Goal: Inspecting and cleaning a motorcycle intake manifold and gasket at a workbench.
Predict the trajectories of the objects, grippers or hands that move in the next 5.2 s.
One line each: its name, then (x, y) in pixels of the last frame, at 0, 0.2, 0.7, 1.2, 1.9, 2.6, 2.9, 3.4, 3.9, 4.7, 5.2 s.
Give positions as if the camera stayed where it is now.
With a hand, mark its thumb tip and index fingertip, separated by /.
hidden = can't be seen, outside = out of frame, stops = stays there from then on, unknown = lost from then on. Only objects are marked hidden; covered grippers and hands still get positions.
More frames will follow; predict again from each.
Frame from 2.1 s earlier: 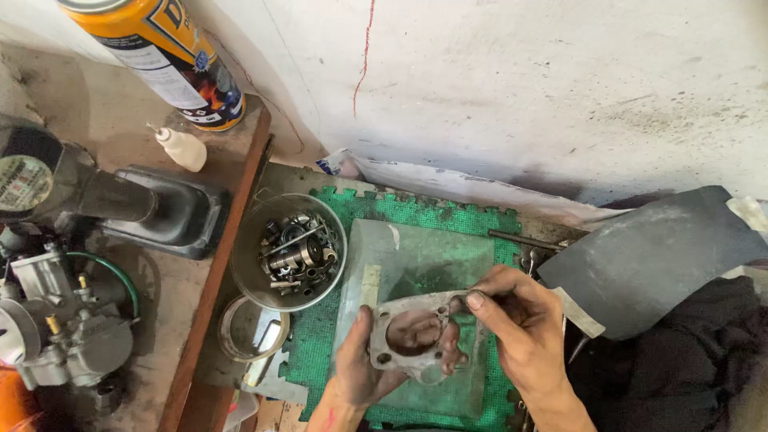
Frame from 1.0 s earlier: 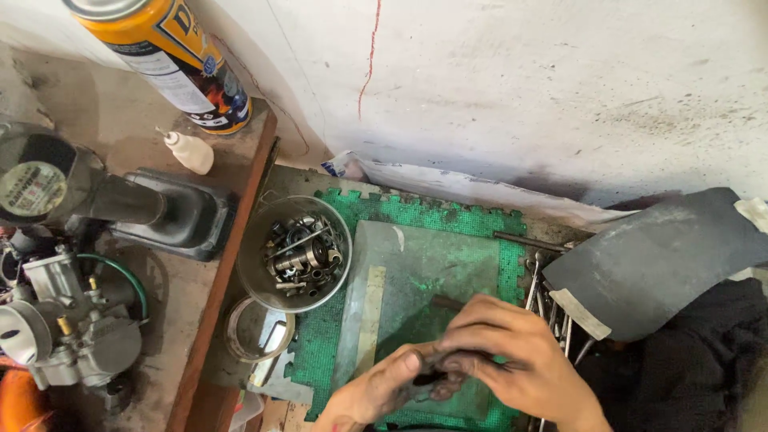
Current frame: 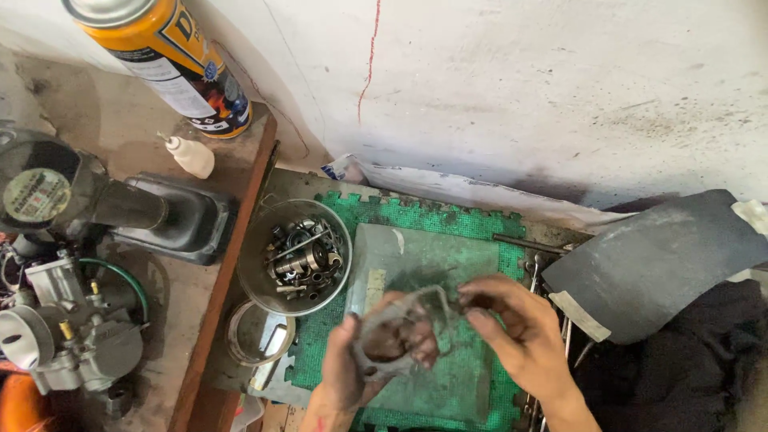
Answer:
gray metal gasket: (402, 332) (399, 334) (410, 342) (402, 347) (428, 295) (416, 307) (410, 309) (414, 315) (416, 315) (438, 332) (443, 338)
left hand: (347, 313)/(416, 314) (345, 329)/(416, 309) (379, 377)/(442, 336) (338, 330)/(421, 331) (411, 322)/(413, 307) (375, 312)/(375, 282) (371, 299)/(388, 298) (376, 299)/(393, 294) (381, 297)/(398, 288) (400, 312)/(426, 304) (410, 319)/(431, 313)
right hand: (472, 318)/(467, 293) (446, 321)/(453, 291) (452, 320)/(446, 286) (462, 330)/(457, 329) (491, 293)/(490, 298) (476, 312)/(479, 311) (470, 314)/(473, 314) (471, 318)/(472, 322) (469, 317)/(471, 317) (453, 331)/(460, 329) (451, 333)/(454, 330)

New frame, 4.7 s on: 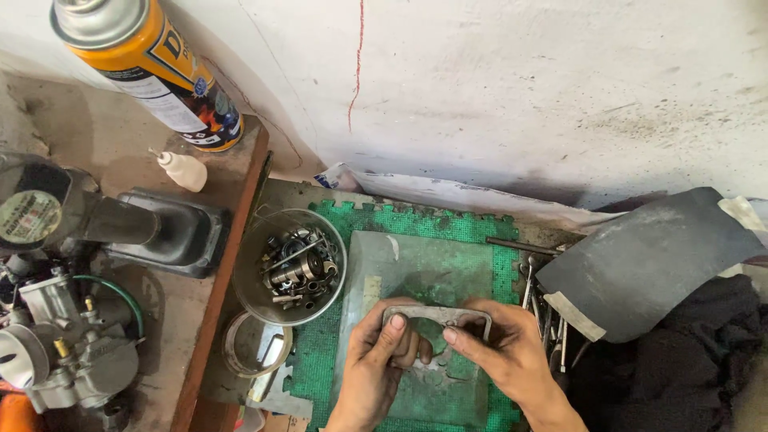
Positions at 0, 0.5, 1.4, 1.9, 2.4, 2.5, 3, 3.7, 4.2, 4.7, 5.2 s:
gray metal gasket: (434, 336) (440, 342) (430, 338) (407, 309) (398, 303) (400, 305) (402, 301) (425, 304) (430, 337) (418, 325) (425, 339)
left hand: (396, 317)/(421, 308) (407, 324)/(427, 317) (408, 320)/(426, 309) (358, 282)/(374, 269) (345, 282)/(361, 265) (347, 283)/(365, 265) (349, 288)/(361, 263) (375, 302)/(387, 270) (405, 323)/(420, 314) (368, 312)/(387, 305) (389, 337)/(401, 327)
right hand: (450, 334)/(456, 332) (448, 336)/(451, 333) (458, 319)/(456, 311) (459, 336)/(443, 324) (443, 338)/(443, 325) (451, 343)/(444, 335) (453, 333)/(448, 325) (447, 338)/(447, 330) (452, 367)/(454, 359) (473, 341)/(472, 332) (461, 351)/(469, 325)

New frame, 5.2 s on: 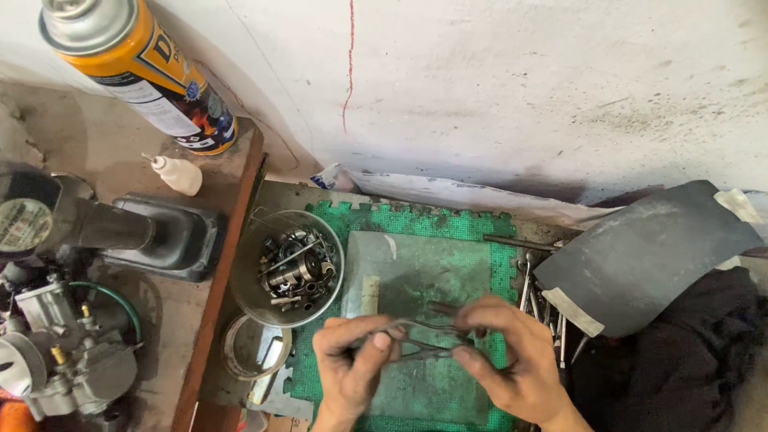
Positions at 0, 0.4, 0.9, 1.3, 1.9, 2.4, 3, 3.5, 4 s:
gray metal gasket: (422, 337) (431, 346) (434, 346) (442, 357) (452, 363) (447, 361) (441, 347) (440, 337) (435, 341)
left hand: (385, 336)/(398, 326) (402, 345)/(409, 337) (416, 345)/(418, 335) (414, 364)/(420, 348) (441, 377)/(437, 353) (437, 379)/(434, 363) (412, 348)/(407, 341) (419, 339)/(418, 330) (410, 339)/(410, 330)
right hand: (458, 349)/(466, 323) (458, 347)/(465, 336) (458, 356)/(468, 344) (457, 364)/(467, 349) (467, 376)/(480, 361) (456, 375)/(466, 358) (477, 350)/(486, 338) (467, 332)/(474, 319) (462, 330)/(467, 325)

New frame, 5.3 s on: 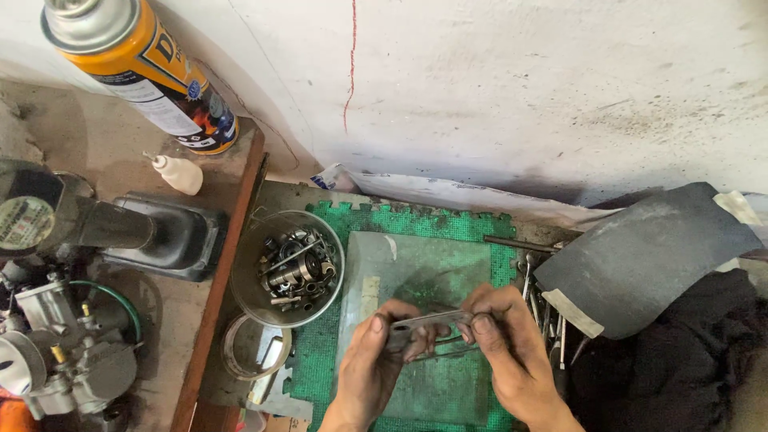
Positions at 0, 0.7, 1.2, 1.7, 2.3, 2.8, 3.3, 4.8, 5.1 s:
gray metal gasket: (432, 331) (436, 335) (438, 334) (441, 346) (434, 339) (435, 347) (438, 350) (442, 362) (438, 363)
left hand: (375, 314)/(419, 321) (397, 316)/(424, 312) (417, 317)/(417, 315) (436, 340)/(434, 333) (423, 328)/(417, 322) (429, 348)/(419, 341) (422, 366)/(423, 357) (419, 385)/(417, 361) (427, 385)/(416, 363)
right hand: (478, 320)/(474, 323) (462, 314)/(458, 309) (458, 316)/(454, 314) (457, 341)/(459, 325) (466, 318)/(468, 314) (458, 333)/(459, 317) (456, 349)/(461, 330) (493, 344)/(484, 335) (459, 370)/(468, 329)

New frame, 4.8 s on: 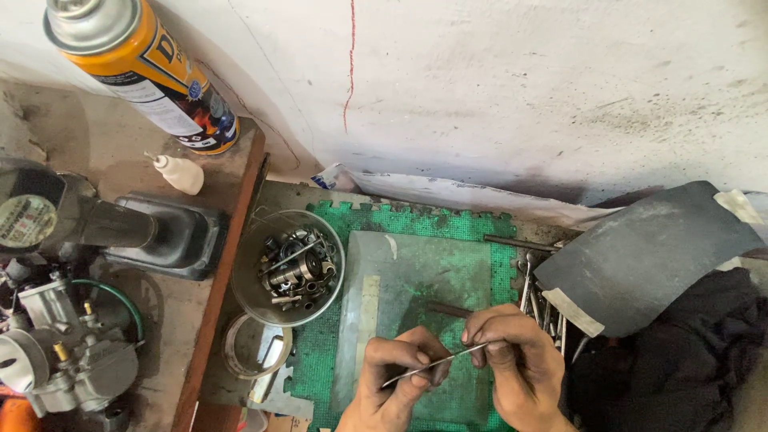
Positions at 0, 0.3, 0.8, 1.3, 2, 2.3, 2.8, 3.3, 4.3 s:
gray metal gasket: (442, 361) (438, 363) (440, 387) (442, 384) (443, 337) (459, 321) (437, 313) (417, 319) (366, 311)
left hand: (418, 385)/(417, 361) (427, 384)/(416, 362) (434, 402)/(425, 379) (428, 400)/(424, 377) (420, 336)/(427, 317) (414, 325)/(421, 314) (392, 309)/(406, 294) (339, 403)/(373, 253) (329, 343)/(354, 254)
right hand: (493, 343)/(484, 334) (459, 369)/(467, 329) (447, 392)/(454, 377) (454, 390)/(463, 372) (474, 324)/(482, 322) (504, 306)/(512, 301) (481, 307)/(491, 303) (439, 370)/(448, 369) (481, 326)/(484, 297)

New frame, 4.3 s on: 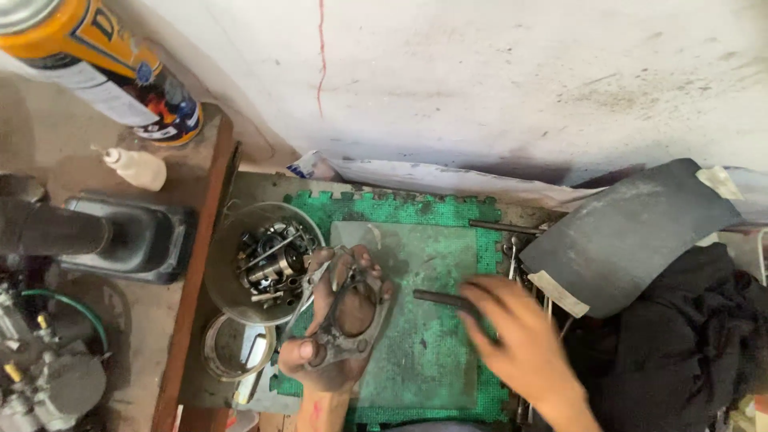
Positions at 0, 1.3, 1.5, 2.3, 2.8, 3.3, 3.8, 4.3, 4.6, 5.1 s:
gray metal gasket: (347, 308) (372, 344) (376, 350) (373, 351) (374, 351) (379, 347) (373, 345) (383, 342) (374, 338) (374, 342)
dark sanding stick: (451, 301) (403, 321) (401, 323) (399, 325) (395, 326) (396, 335) (394, 329) (393, 353) (394, 320) (393, 320)
right hand: (466, 316)/(468, 287) (404, 345)/(406, 335) (403, 355)/(408, 338) (402, 356)/(402, 335) (402, 351)/(406, 342) (397, 361)/(399, 343) (398, 361)/(397, 340) (404, 378)/(395, 357) (401, 369)/(397, 348) (401, 363)/(399, 349)

